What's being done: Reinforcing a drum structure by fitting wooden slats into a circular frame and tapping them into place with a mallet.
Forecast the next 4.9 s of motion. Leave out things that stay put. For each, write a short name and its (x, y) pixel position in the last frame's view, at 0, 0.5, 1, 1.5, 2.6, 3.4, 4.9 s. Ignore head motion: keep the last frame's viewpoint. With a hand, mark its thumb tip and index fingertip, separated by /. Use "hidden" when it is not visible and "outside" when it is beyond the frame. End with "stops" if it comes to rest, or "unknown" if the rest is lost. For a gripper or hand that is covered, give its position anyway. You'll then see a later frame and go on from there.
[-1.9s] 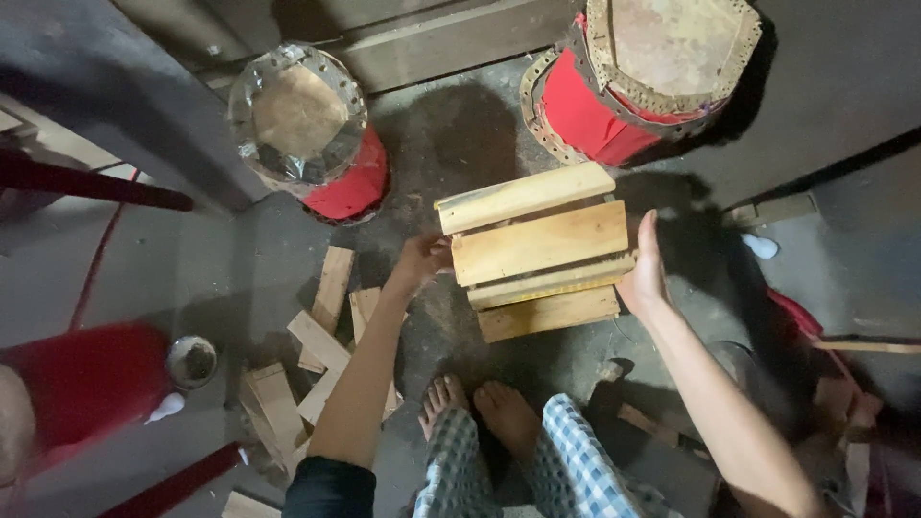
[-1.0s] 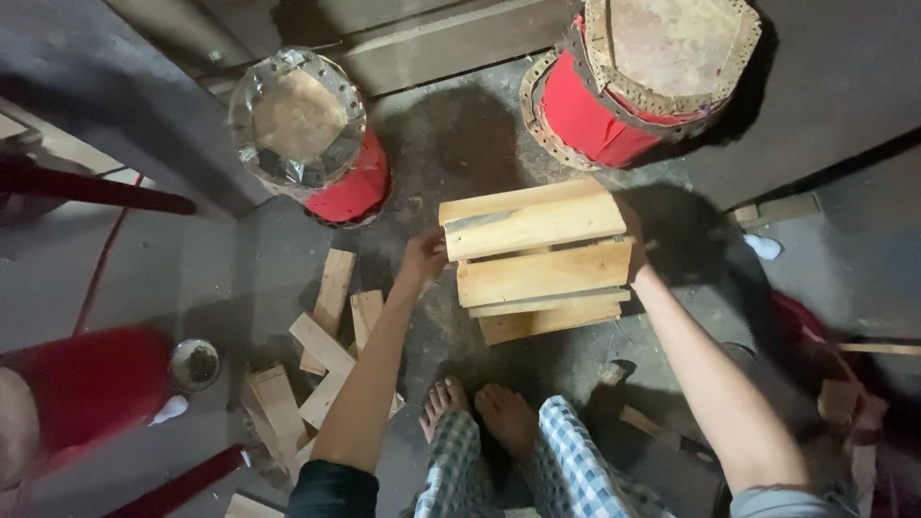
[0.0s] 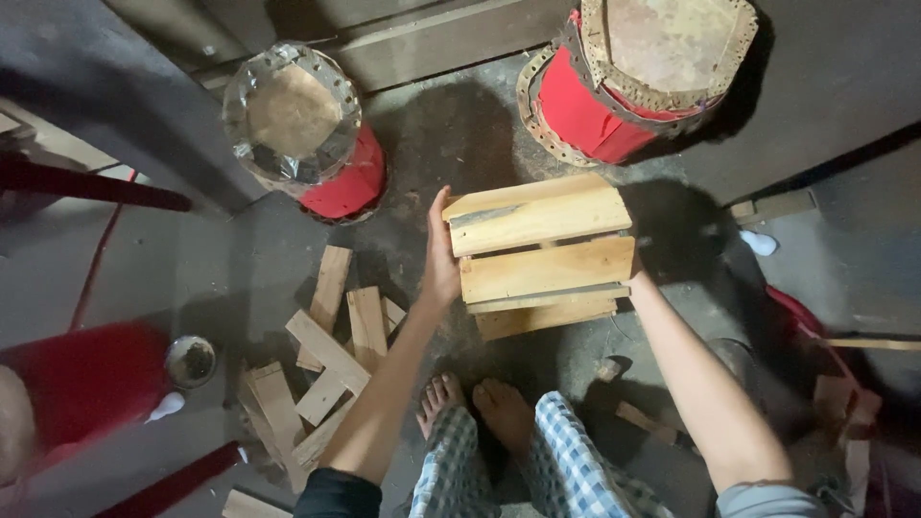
wooden slatted drum frame: (541, 243) (540, 240) (535, 242) (535, 241) (531, 224) stops
left hand: (478, 244)/(435, 189) (468, 255)/(450, 215) (457, 244)/(457, 242) (450, 234)/(459, 243) (465, 238)/(451, 223) (455, 233)/(453, 231) (448, 200)/(452, 199)
right hand: (663, 281)/(662, 284) (693, 265)/(692, 268) (612, 209)/(614, 215) (604, 208)/(601, 213) (611, 188)/(601, 203) (610, 215)/(603, 222) (599, 235)/(606, 240)

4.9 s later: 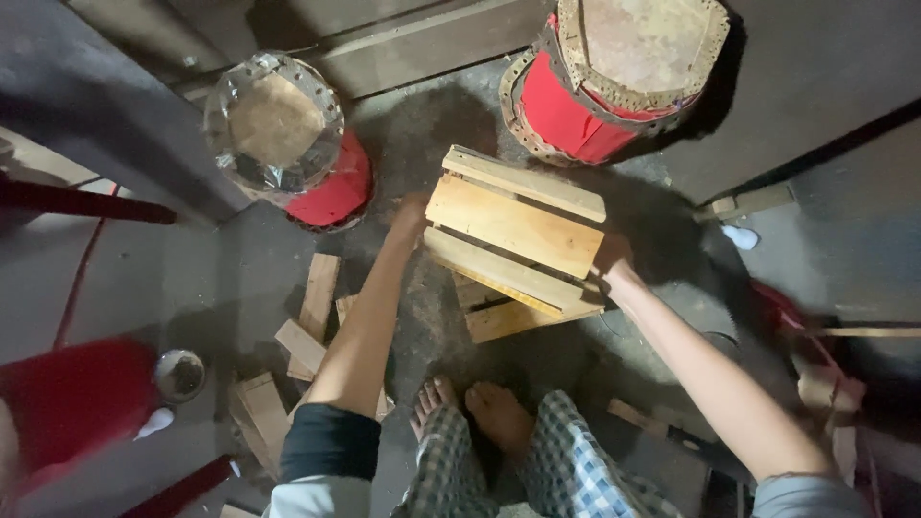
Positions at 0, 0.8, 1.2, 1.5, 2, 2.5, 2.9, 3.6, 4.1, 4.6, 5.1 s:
wooden slatted drum frame: (514, 230) (516, 223) (522, 226) (523, 225) (527, 225) (531, 223) (532, 222) (520, 225) (520, 225) (510, 217) (514, 207)
left hand: (435, 203)/(439, 202) (414, 260)/(406, 239) (488, 264)/(410, 216) (447, 205)/(434, 169) (446, 171)/(436, 139) (459, 165)/(459, 139) (455, 163)/(460, 140) (410, 250)/(379, 239) (501, 264)/(444, 253) (464, 240)/(438, 224) (454, 224)/(450, 204)
right hand: (586, 234)/(593, 238) (581, 250)/(585, 243) (584, 248)/(590, 246) (589, 247)/(589, 248) (593, 246)/(586, 243) (582, 249)/(585, 243) (598, 237)/(599, 238) (576, 242)/(583, 246) (572, 254)/(589, 246) (554, 283)/(564, 271) (552, 294)/(556, 290)

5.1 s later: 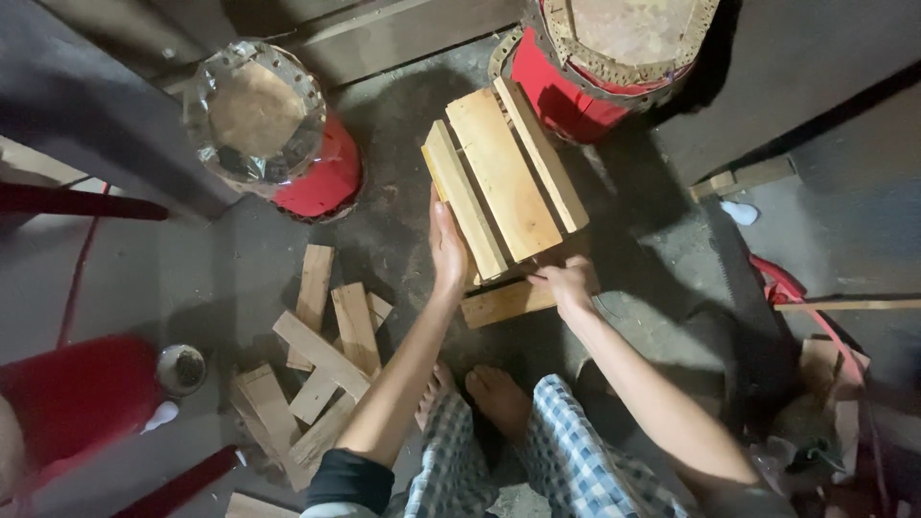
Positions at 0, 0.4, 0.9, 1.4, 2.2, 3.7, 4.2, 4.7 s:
left hand: (440, 204)/(436, 183) (466, 273)/(441, 256) (511, 280)/(479, 254) (504, 279)/(477, 252) (505, 274)/(460, 251) (497, 272)/(462, 236) stops
right hand: (546, 270)/(551, 266) (545, 270)/(548, 265) (542, 271)/(549, 264) (540, 268)/(546, 262) (536, 266)/(540, 258) (524, 267)/(528, 271) (524, 267)/(533, 271) (531, 262)/(534, 261)

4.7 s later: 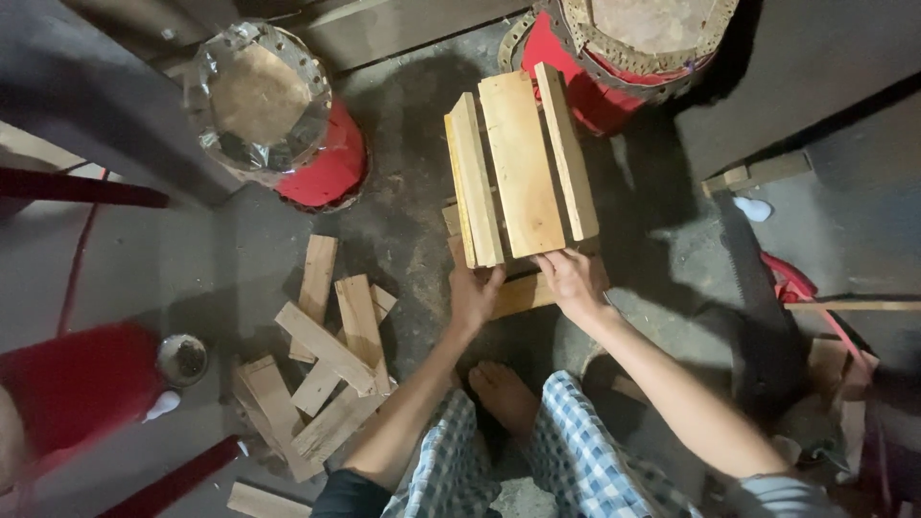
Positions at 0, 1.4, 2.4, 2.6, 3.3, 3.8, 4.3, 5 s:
left hand: (498, 262)/(470, 231) (504, 263)/(484, 240) (507, 261)/(482, 243) (507, 261)/(483, 242) (506, 254)/(480, 234) (503, 258)/(479, 242) (503, 255)/(481, 237) (505, 262)/(483, 245)
right hand: (535, 258)/(538, 257) (535, 259)/(537, 273) (533, 255)/(538, 262) (531, 257)/(533, 259) (529, 255)/(531, 260) (516, 247)/(529, 257) (518, 251)/(527, 254) (535, 273)/(533, 254)

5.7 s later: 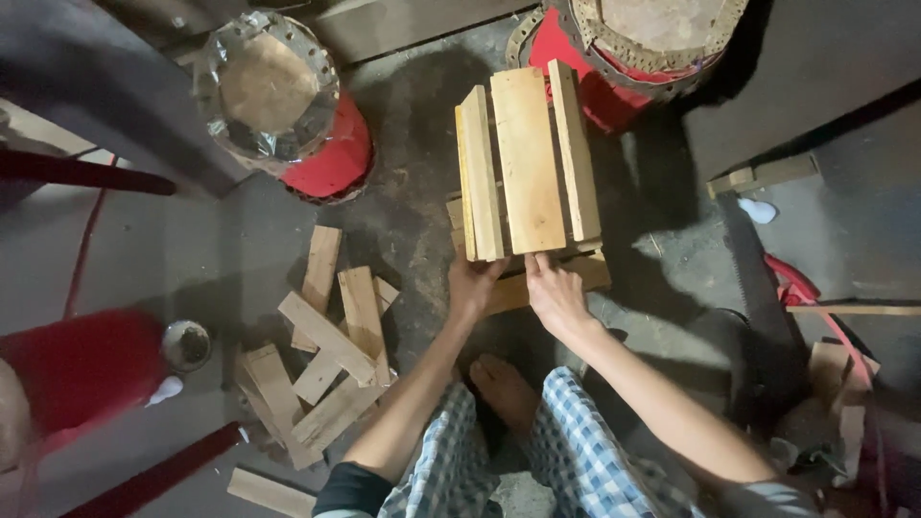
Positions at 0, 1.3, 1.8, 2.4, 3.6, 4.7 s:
wooden slatted drum frame: (527, 163) (526, 163) (530, 164) (528, 162) (534, 162) (527, 144)
left hand: (509, 254)/(476, 239) (498, 252)/(495, 264) (504, 258)/(493, 256) (505, 253)/(495, 262) (310, 349)/(326, 343) (183, 337)/(176, 339)
right hand: (542, 281)/(533, 254) (536, 287)/(530, 250) (539, 287)/(532, 253) (545, 294)/(524, 251) (539, 290)/(527, 252) (529, 275)/(518, 241)

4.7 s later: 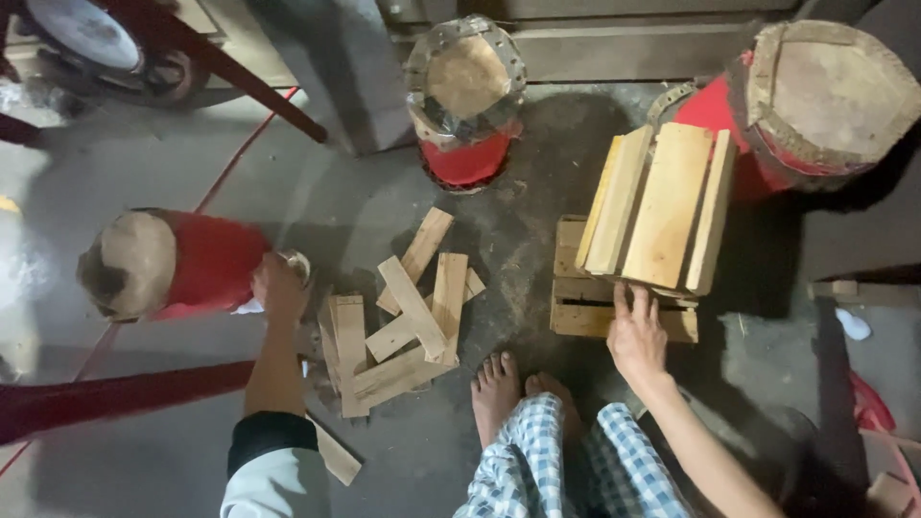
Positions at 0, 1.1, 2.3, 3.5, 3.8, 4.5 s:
left hand: (292, 267)/(285, 267) (269, 267)/(271, 263) (495, 262)/(509, 232) (326, 260)/(321, 253) (280, 268)/(286, 268) (275, 268)/(265, 261)

